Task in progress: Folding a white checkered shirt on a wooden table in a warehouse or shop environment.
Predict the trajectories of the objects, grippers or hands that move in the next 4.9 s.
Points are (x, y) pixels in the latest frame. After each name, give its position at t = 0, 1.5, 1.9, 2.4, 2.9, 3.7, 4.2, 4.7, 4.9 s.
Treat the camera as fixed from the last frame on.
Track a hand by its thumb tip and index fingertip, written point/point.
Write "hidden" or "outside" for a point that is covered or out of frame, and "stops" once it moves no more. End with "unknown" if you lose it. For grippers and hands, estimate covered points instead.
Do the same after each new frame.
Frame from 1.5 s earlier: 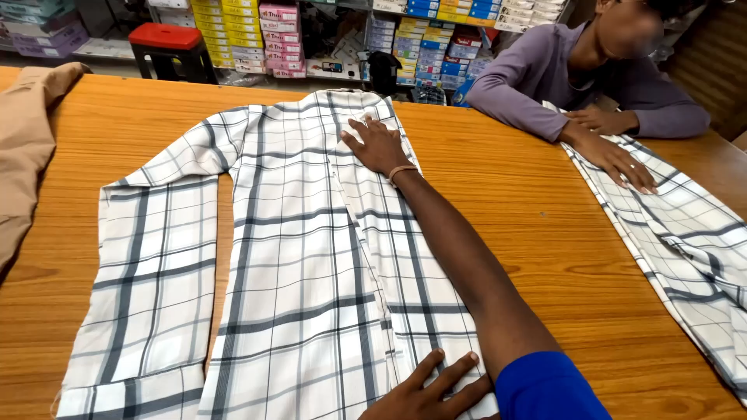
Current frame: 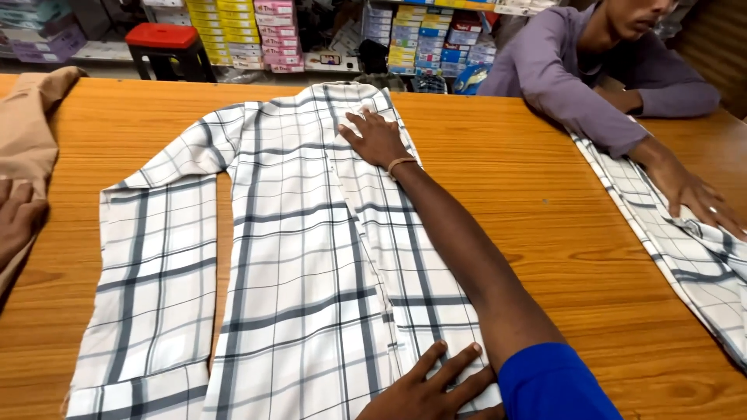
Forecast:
white checkered shirt: (323, 261) (323, 261) (323, 261) (323, 261) (326, 255) (324, 255) (322, 250) stops
left hand: outside/(513, 401) (469, 415)/(495, 393) (473, 410)/(501, 389) outside/(506, 398) outside/(508, 401) outside/(507, 401) outside/(504, 390) outside/(492, 396) (457, 399)/(471, 377)
right hand: (340, 131)/(348, 115) (344, 131)/(350, 115) (345, 131)/(352, 116) (344, 127)/(350, 111) (331, 136)/(341, 138) (352, 201)/(358, 162) (339, 147)/(353, 125) (337, 150)/(358, 119) (338, 150)/(360, 122)

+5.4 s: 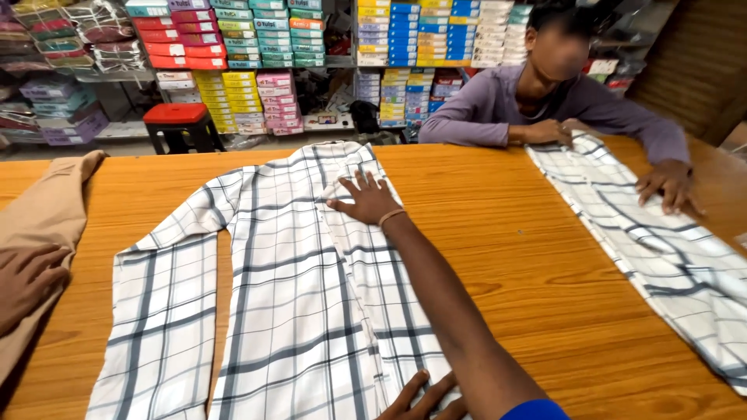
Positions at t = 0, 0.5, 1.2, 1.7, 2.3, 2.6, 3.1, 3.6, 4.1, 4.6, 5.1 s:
left hand: outside/(471, 412) outside outside outside outside outside outside outside outside outside/(485, 412) outside
right hand: (329, 205)/(340, 178) (329, 201)/(338, 180) (335, 200)/(342, 181) (332, 198)/(340, 181) (334, 198)/(342, 183) (335, 197)/(342, 182) (333, 202)/(345, 170) (325, 254)/(339, 218) (359, 291)/(363, 246) (333, 214)/(344, 184) (328, 219)/(337, 193)

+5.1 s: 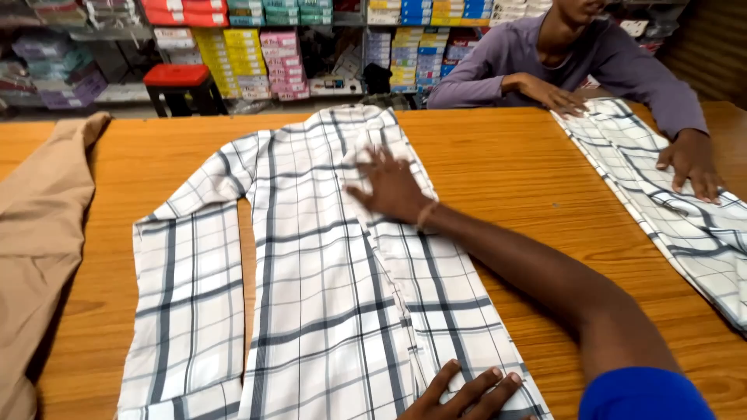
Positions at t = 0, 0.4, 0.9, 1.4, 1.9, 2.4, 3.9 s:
left hand: outside/(529, 398) outside/(511, 382) outside/(533, 404) outside/(535, 410) outside/(537, 419) outside/(536, 418) unknown
right hand: (347, 190)/(355, 162) (383, 293)/(385, 240) (391, 294)/(392, 239) (389, 293)/(391, 240) (392, 294)/(393, 239) (390, 295)/(391, 239) (340, 173)/(344, 143)

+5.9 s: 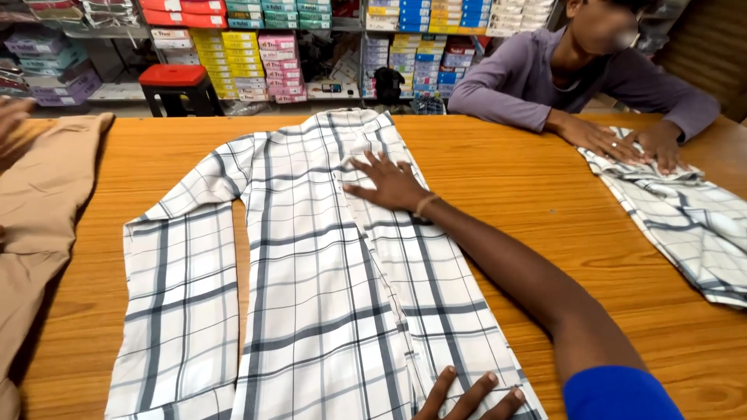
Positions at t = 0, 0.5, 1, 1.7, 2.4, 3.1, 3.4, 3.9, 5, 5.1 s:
right hand: (349, 189)/(352, 160) (340, 180)/(349, 151) (338, 182)/(346, 152) (339, 182)/(349, 154) (340, 184)/(350, 155) (348, 172)/(352, 152) (349, 168)/(352, 148) (363, 162)/(361, 150) stops

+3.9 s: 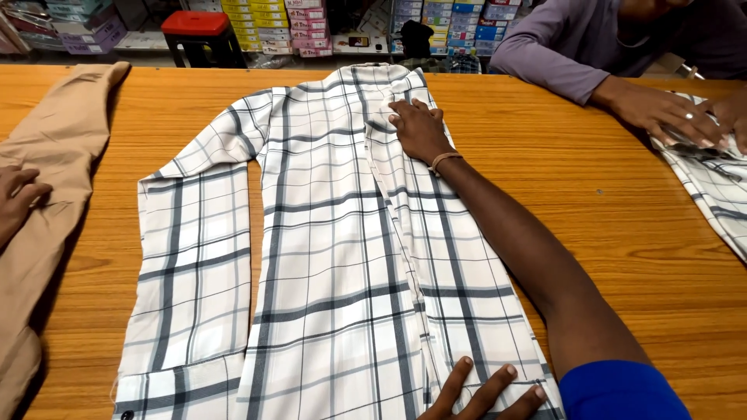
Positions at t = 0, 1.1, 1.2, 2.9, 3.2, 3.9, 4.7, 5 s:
right hand: (392, 118)/(390, 105) (395, 121)/(393, 117) (395, 123)/(392, 119) (397, 112)/(401, 115) (395, 112)/(400, 115) (397, 112)/(403, 114) (403, 116)/(409, 117) (403, 117)/(409, 117)

